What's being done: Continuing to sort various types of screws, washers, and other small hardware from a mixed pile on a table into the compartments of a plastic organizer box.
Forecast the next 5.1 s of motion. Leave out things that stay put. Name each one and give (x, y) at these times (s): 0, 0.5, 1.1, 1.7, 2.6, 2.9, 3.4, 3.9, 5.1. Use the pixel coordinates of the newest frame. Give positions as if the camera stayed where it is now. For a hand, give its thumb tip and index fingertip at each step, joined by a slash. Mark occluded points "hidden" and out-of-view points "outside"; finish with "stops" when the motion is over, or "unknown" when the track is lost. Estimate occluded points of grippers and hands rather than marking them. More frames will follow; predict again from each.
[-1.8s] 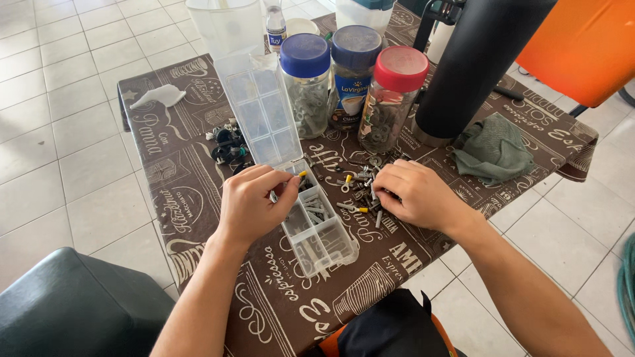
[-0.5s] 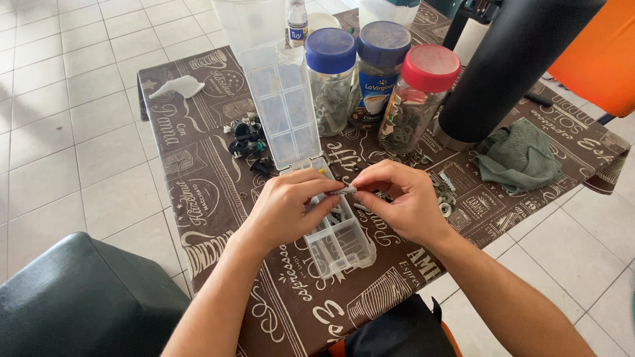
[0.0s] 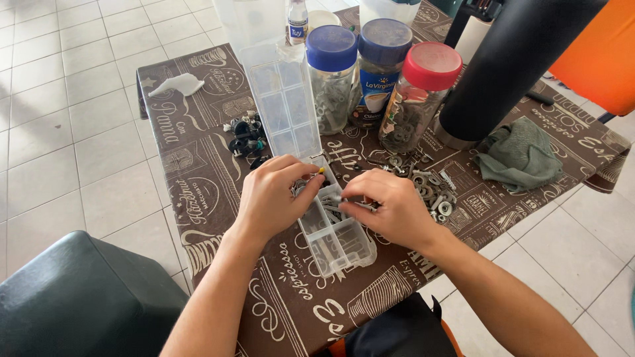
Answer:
gray plastic wall plug: hidden (388, 191) (360, 188) hidden hidden hidden hidden hidden hidden
gray plastic wall plug: hidden hidden hidden hidden (357, 180) (344, 191) (339, 186) hidden hidden
left hand: (322, 177)/(319, 175) (319, 179)/(317, 177) (314, 179)/(313, 178) (313, 178)/(313, 177) (314, 179)/(314, 177) (343, 199)/(348, 182) (329, 188)/(332, 182) (322, 184)/(323, 184) (328, 187)/(328, 188)
right hand: (342, 199)/(342, 196) (388, 187)/(384, 188) (365, 191)/(362, 190) (363, 178)/(362, 181) (360, 187)/(351, 179) (352, 199)/(346, 183) (348, 191)/(347, 185) (350, 197)/(349, 198) (401, 209)/(404, 202)

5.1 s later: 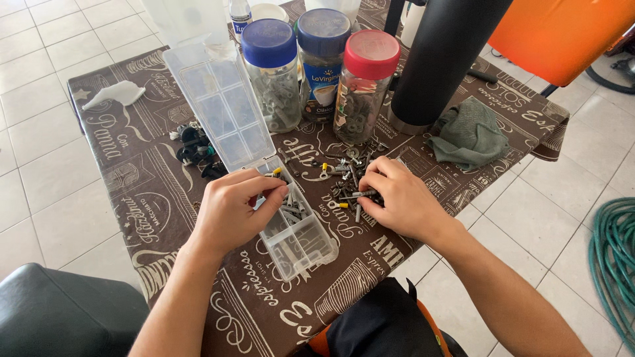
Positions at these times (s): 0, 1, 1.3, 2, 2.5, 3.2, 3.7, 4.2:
gray plastic wall plug: (364, 193) (295, 202) (292, 197) (285, 207) hidden hidden hidden hidden
gray plastic wall plug: (358, 212) hidden hidden hidden hidden (355, 216) (354, 211) (297, 209)
left hand: (282, 188)/(283, 188) (293, 204)/(297, 203) (284, 197)/(285, 199) (279, 206)/(279, 204) (285, 210)/(284, 211) (285, 195)/(286, 193) (281, 191)/(283, 191) (276, 190)/(277, 189)
right hand: (362, 200)/(365, 193) (299, 202)/(297, 200) (299, 199)/(294, 190) (333, 199)/(331, 196) (336, 198)/(334, 198) (366, 214)/(355, 215) (356, 207)/(350, 208) (312, 201)/(306, 203)

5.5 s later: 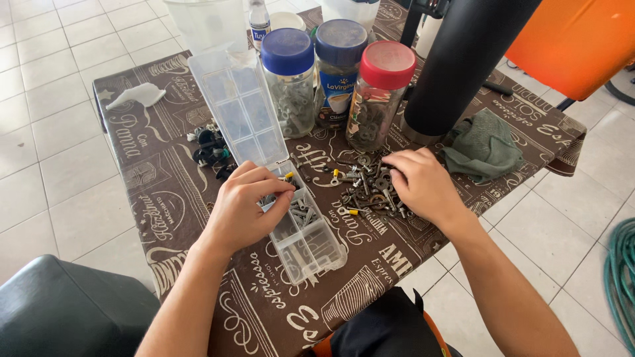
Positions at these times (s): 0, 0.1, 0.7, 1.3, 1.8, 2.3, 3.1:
ribbed gray plastic wall plug: hidden hidden (416, 173) (377, 200) (317, 199) (294, 201) (307, 213)
right hand: (393, 170)/(384, 163) (392, 171)/(383, 164) (415, 179)/(411, 170) (373, 203)/(368, 193) (320, 196)/(319, 194) (307, 198)/(301, 197) (314, 202)/(306, 200)

